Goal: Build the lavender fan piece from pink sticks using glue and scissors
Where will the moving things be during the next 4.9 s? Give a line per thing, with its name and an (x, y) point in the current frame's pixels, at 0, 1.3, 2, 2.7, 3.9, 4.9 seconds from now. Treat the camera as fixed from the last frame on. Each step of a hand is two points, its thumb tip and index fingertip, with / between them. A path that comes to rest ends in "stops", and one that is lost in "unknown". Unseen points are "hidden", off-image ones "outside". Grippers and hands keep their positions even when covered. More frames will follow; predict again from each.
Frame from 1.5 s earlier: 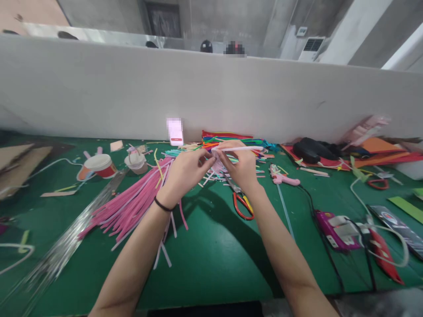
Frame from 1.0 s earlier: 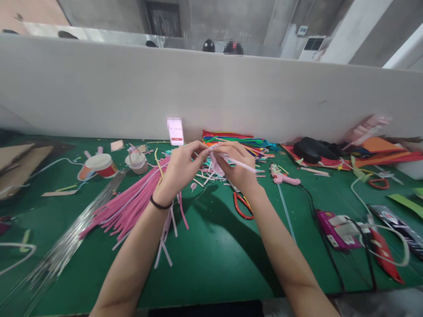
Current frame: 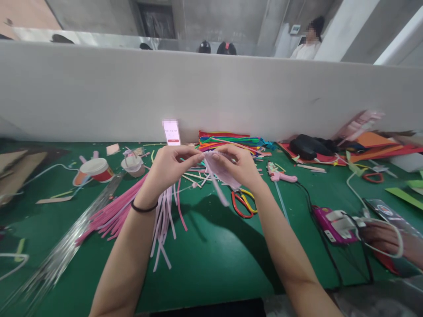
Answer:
lavender pipe-cleaner fan piece: (221, 170) (219, 174) (218, 179) (224, 159) (205, 145) (194, 172)
left hand: (206, 157)/(205, 160) (199, 154)/(199, 163) (204, 160)/(206, 157) (195, 166)/(201, 166) (195, 151)/(194, 152) (205, 164)/(205, 163)
right hand: (213, 157)/(210, 156) (211, 153)/(208, 154) (208, 158)/(205, 158) (229, 149)/(224, 149) (227, 144)/(225, 145) (211, 158)/(213, 164)

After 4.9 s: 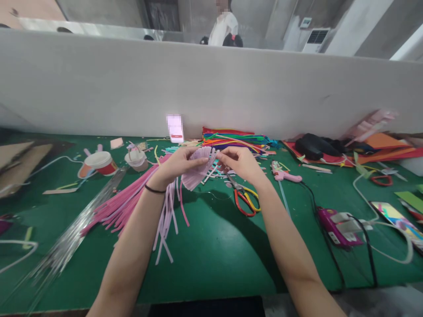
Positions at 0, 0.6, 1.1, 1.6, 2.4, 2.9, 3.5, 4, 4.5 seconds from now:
lavender pipe-cleaner fan piece: (198, 168) (197, 172) (201, 174) (198, 174) (201, 179) (213, 141) (203, 137) stops
left hand: (210, 161)/(210, 160) (207, 152)/(211, 156) (209, 150)/(215, 149) (209, 150)/(208, 156) (214, 155)/(210, 163) (190, 134)/(203, 148) (178, 132)/(190, 141) (184, 137)/(190, 142) (183, 136)/(189, 144)
right hand: (216, 155)/(217, 161) (218, 154)/(217, 152) (212, 159)/(206, 156) (220, 153)/(219, 154) (216, 157)/(215, 159) (243, 134)/(240, 138) (229, 142)/(228, 146) (230, 143)/(228, 146) (232, 140)/(230, 145)

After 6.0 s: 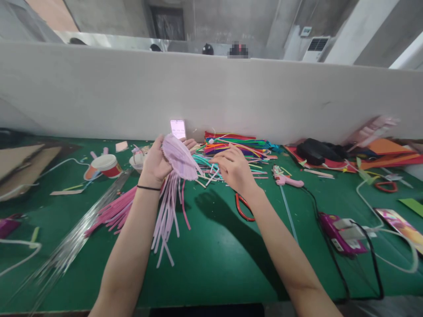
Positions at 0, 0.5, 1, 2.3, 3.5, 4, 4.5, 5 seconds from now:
lavender pipe-cleaner fan piece: (180, 158) (188, 165) (181, 176) (186, 185) (196, 171) stops
red and yellow scissors: (243, 205) (243, 205) (241, 197) (218, 206) (227, 200) (227, 203) stops
left hand: (169, 136)/(188, 136) (183, 153)/(196, 149) (178, 171)/(186, 165) (181, 170)/(191, 167) (200, 190)/(197, 167) (200, 188)/(194, 168) (199, 188)/(193, 170) (200, 187)/(192, 173)
right hand: (221, 162)/(208, 164) (221, 176)/(210, 175) (243, 203)/(243, 190) (222, 209)/(218, 199) (224, 203)/(223, 193) (224, 207)/(222, 197) (220, 211)/(220, 200) (220, 212)/(220, 202)

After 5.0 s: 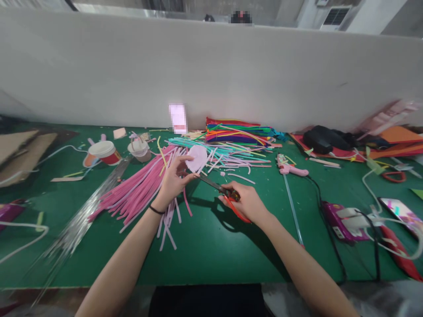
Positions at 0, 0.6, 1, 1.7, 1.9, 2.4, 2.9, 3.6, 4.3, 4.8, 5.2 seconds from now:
lavender pipe-cleaner fan piece: (197, 158) (197, 156) (198, 156) (200, 157) (200, 158) (198, 158) (198, 159) (180, 158) (177, 173) (182, 184) (185, 190)
red and yellow scissors: (227, 195) (229, 193) (230, 193) (227, 191) (227, 193) (230, 186) (238, 180) (250, 180) (259, 192) (265, 190) (265, 190)
left hand: (200, 175)/(193, 161) (200, 176)/(192, 162) (200, 175)/(193, 162) (201, 176)/(195, 163) (200, 176)/(195, 163) (201, 174)/(195, 163) (199, 171)/(195, 163) (181, 159)/(180, 157) (177, 151)/(175, 156) unknown
right hand: (221, 200)/(221, 190) (223, 198)/(224, 187) (225, 197)/(224, 188) (221, 195)/(226, 188) (221, 194)/(227, 190) (223, 190)/(232, 183) (223, 190)/(240, 174) (242, 177)/(256, 172) (250, 178)/(248, 176) (222, 183)/(219, 190) (222, 183)/(220, 186)

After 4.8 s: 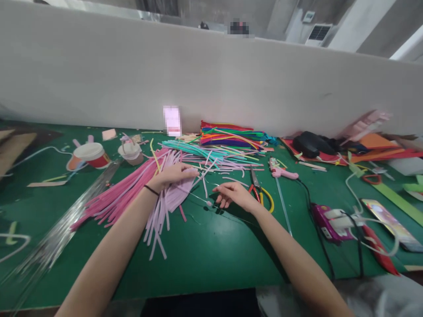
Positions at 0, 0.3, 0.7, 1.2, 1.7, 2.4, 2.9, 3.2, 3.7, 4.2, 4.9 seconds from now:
lavender pipe-cleaner fan piece: (177, 188) (180, 194) (182, 203) (183, 211) (184, 210) (182, 175) (182, 177) (181, 177) (181, 179) (177, 193) (178, 198)
right hand: (217, 187)/(214, 194) (218, 187)/(215, 189) (220, 192)/(217, 193) (220, 198)/(218, 198) (220, 192)/(220, 193) (218, 183)/(216, 182) (210, 184)/(209, 180) (217, 175)/(210, 179) (216, 186)/(212, 193) (212, 193)/(211, 199) (213, 191)/(213, 199)

